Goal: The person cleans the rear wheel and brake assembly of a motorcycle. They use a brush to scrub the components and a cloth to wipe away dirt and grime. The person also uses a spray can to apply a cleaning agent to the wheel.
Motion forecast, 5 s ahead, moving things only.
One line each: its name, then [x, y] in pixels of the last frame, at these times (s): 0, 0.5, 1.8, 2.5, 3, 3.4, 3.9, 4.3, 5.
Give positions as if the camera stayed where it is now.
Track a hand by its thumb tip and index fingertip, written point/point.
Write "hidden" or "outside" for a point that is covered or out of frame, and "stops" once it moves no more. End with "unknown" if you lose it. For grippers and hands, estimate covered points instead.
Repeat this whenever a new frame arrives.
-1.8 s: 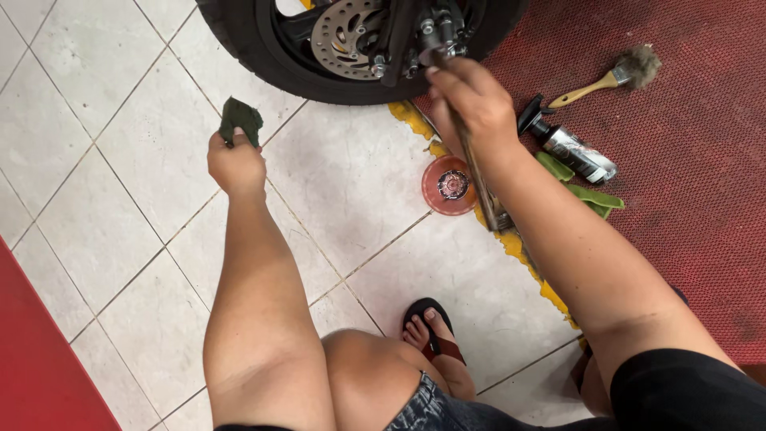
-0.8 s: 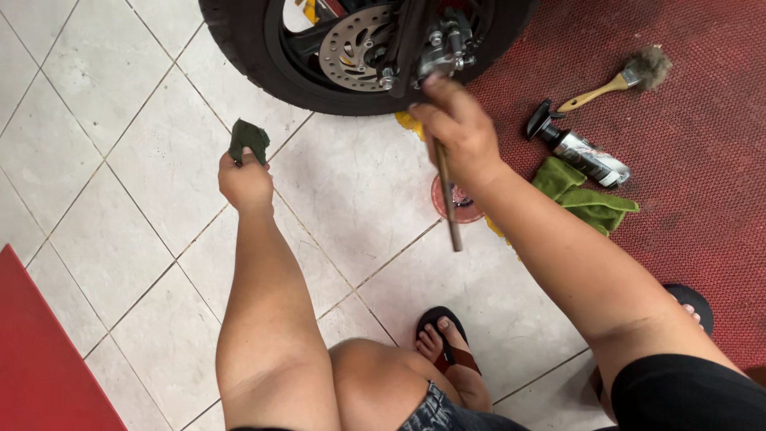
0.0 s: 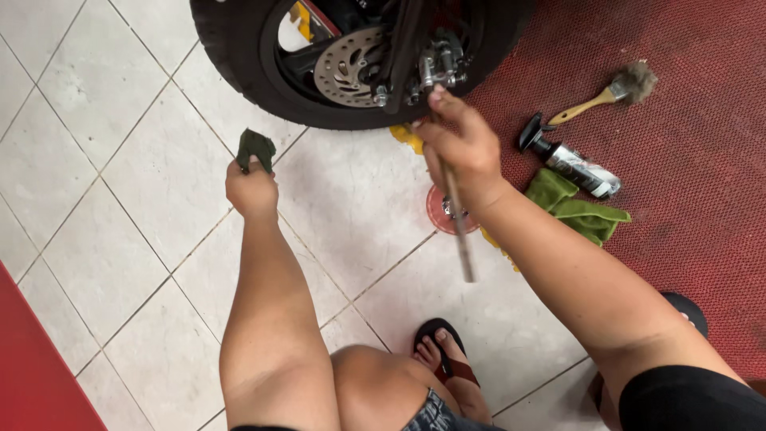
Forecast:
long thin wooden-handled brush: [450, 182] [445, 161] [527, 136] [497, 21] [565, 34] [563, 10] [451, 171] [428, 162] [437, 152]
small dark green scouring pad: [255, 151] [247, 149] [256, 144] [243, 146] [245, 146] [242, 151] [236, 150] [230, 159] [231, 161]
left hand: [253, 157]/[252, 158] [245, 156]/[245, 158] [253, 152]/[256, 154] [239, 155]/[240, 156] [243, 155]/[246, 157] [238, 159]/[241, 164] [233, 160]/[235, 162] [228, 167]/[230, 168] [229, 169]/[231, 172]
right hand: [432, 122]/[423, 117] [418, 128]/[420, 126] [474, 96]/[469, 88] [457, 44]/[456, 35] [474, 40]/[469, 35] [482, 27]/[482, 24] [424, 120]/[421, 117] [414, 116]/[411, 107] [411, 122]/[417, 117]

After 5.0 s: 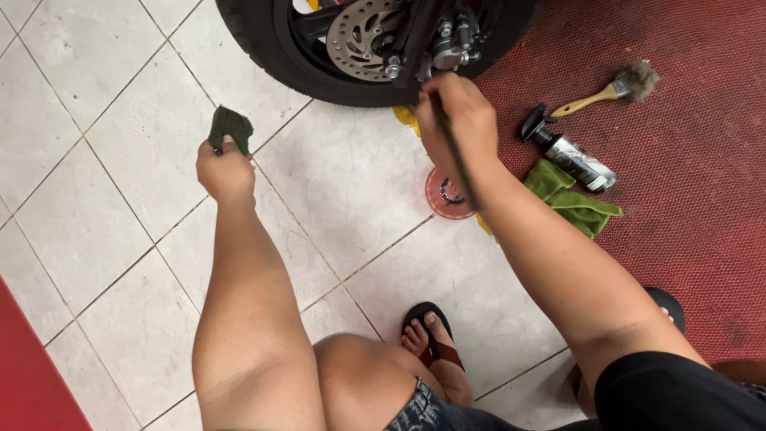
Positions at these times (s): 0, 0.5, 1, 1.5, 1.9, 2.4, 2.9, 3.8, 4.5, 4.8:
long thin wooden-handled brush: [446, 132] [475, 120] [461, 133] [479, 97] [438, 154] [430, 161] [436, 160] [436, 161] [497, 139] [500, 136]
right hand: [423, 99]/[429, 93] [436, 81]/[446, 74] [420, 80]/[437, 74] [432, 63]/[438, 63] [417, 114]/[419, 99] [417, 131]/[413, 105] [423, 134]/[411, 112] [420, 126]/[412, 109] [459, 100]/[451, 88] [465, 96]/[455, 85]

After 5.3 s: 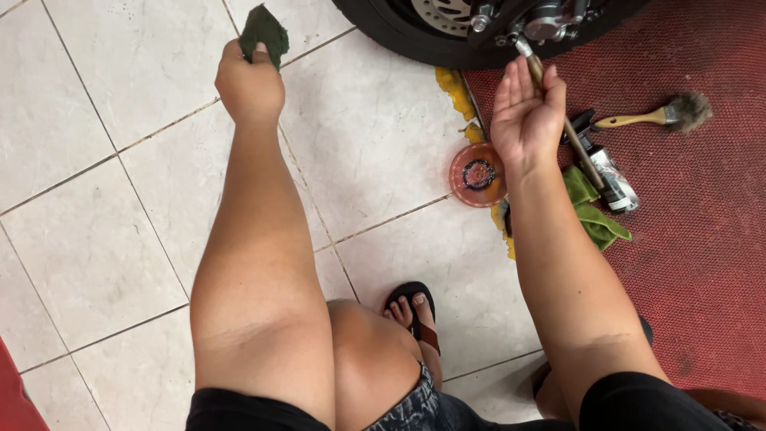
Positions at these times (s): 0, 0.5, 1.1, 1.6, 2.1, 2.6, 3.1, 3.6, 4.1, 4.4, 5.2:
long thin wooden-handled brush: [560, 115] [572, 122] [560, 76] [532, 129] [669, 146] [636, 155] [619, 157] [644, 119] [650, 118] [615, 128] [672, 74]
small dark green scouring pad: [263, 36] [282, 35] [285, 39] [374, 36] [479, 0] [509, 51] [571, 41] [460, 86] [435, 87] [421, 80] outside
left hand: [258, 43]/[255, 45] [278, 43]/[275, 48] [281, 47]/[277, 53] [368, 40]/[359, 27] [478, 26]/[474, 15] [499, 59]/[505, 43] [540, 56]/[551, 42] [454, 96]/[454, 83] [435, 88]/[429, 70] [423, 74]/[413, 54] outside
right hand: [553, 70]/[533, 63] [538, 60]/[536, 48] [535, 44]/[534, 49] [502, 71]/[507, 57] [629, 73]/[620, 63] [592, 93]/[583, 86] [574, 114]/[570, 108] [609, 64]/[591, 59] [600, 69]/[583, 67] [591, 54]/[600, 31] [622, 30]/[613, 20]

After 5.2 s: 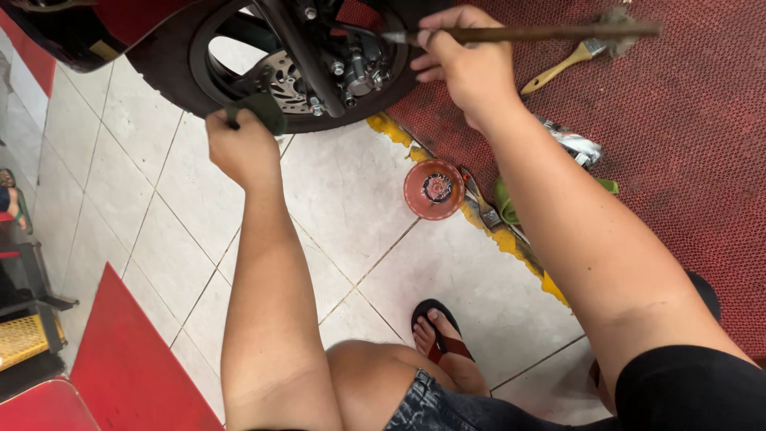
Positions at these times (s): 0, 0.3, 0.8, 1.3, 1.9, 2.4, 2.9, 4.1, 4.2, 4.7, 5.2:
long thin wooden-handled brush: [515, 34] [464, 12] [495, 8] [521, 21] [422, 147] [411, 157] [420, 150] [428, 50] [459, 61] [485, 55] [471, 79]
small dark green scouring pad: [256, 114] [240, 94] [253, 82] [251, 79] [251, 77] [252, 77] [255, 73] [445, 151] [400, 194] [286, 241] [301, 209]
left hand: [239, 113]/[235, 110] [236, 92]/[224, 86] [253, 84]/[238, 66] [251, 83]/[241, 67] [250, 81]/[243, 69] [252, 84]/[245, 71] [254, 80]/[248, 66] [471, 256]/[465, 249] [426, 214]/[420, 210] [284, 225]/[281, 234] [296, 199]/[295, 196]
right hand: [434, 34]/[428, 27] [417, 18]/[408, 29] [410, 13]/[409, 28] [437, 26]/[437, 41] [375, 123]/[377, 109] [381, 128]/[382, 123] [386, 119]/[386, 113] [489, 39]/[481, 35] [485, 38]/[476, 33] [461, 30]/[447, 37] [446, 46]/[437, 52]

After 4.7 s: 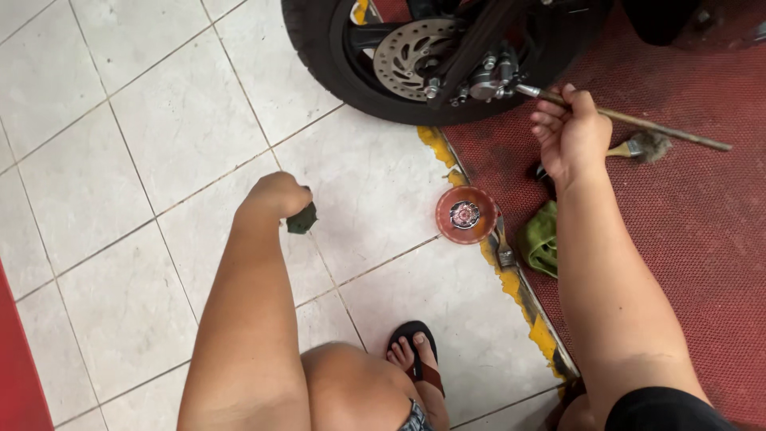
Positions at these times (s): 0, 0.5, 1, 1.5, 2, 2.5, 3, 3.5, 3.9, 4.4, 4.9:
long thin wooden-handled brush: [616, 116] [610, 130] [511, 176] [597, 124] [608, 143] [581, 141] [626, 151] [619, 154] stops
small dark green scouring pad: [300, 213] [326, 187] [388, 165] [349, 175] [353, 173] [355, 172] [362, 171] [369, 167] [341, 178] [356, 170] [353, 164]
olive green cloth: [542, 239] [542, 239] [542, 239] [542, 239] [542, 239] [542, 239] [542, 239] [543, 208] [454, 128] [447, 130] [455, 125]
left hand: [308, 195]/[295, 204] [329, 175]/[321, 171] [386, 160]/[382, 149] [345, 169]/[340, 159] [348, 167]/[343, 156] [351, 167]/[347, 154] [359, 166]/[352, 151] [368, 163]/[359, 151] [338, 175]/[330, 161] [352, 166]/[345, 151] [350, 160]/[345, 144]
right hand: [572, 92]/[556, 92] [563, 98]/[549, 100] [495, 118]/[507, 102] [541, 103]/[528, 101] [564, 109]/[548, 103] [542, 122]/[532, 124] [591, 181]/[629, 175] [542, 180]/[555, 170] [465, 118]/[471, 99] [463, 118]/[457, 106] [430, 147]/[447, 109]

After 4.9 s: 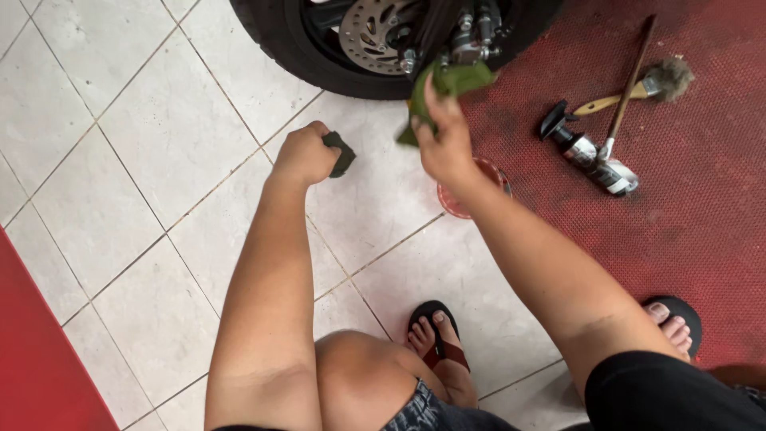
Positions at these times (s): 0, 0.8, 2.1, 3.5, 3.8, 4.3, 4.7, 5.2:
long thin wooden-handled brush: [628, 89] [628, 89] [526, 182] [433, 156] [452, 154] [447, 157] [442, 154] [426, 151]
small dark green scouring pad: [339, 154] [487, 86] [536, 164] stops
olive green cloth: [438, 96] [333, 151] [332, 111] [312, 197] [329, 198] [340, 191] [337, 187] [328, 188]
motorcycle wheel with brake disc: [390, 23] [390, 23] [374, 67] [374, 58] stops
left hand: [336, 150]/[328, 133] [412, 144]/[410, 115] [389, 61]/[370, 55] [321, 168]/[296, 162] [330, 155]/[299, 157] [323, 178]/[306, 165] [321, 180]/[311, 169] [320, 182]/[311, 170]
right hand: [417, 123]/[427, 78] [497, 91]/[494, 89] [484, 188]/[487, 178] [417, 134]/[412, 119] [426, 118]/[425, 107] [423, 114]/[425, 105] [425, 113]/[426, 103] [413, 120]/[411, 106]

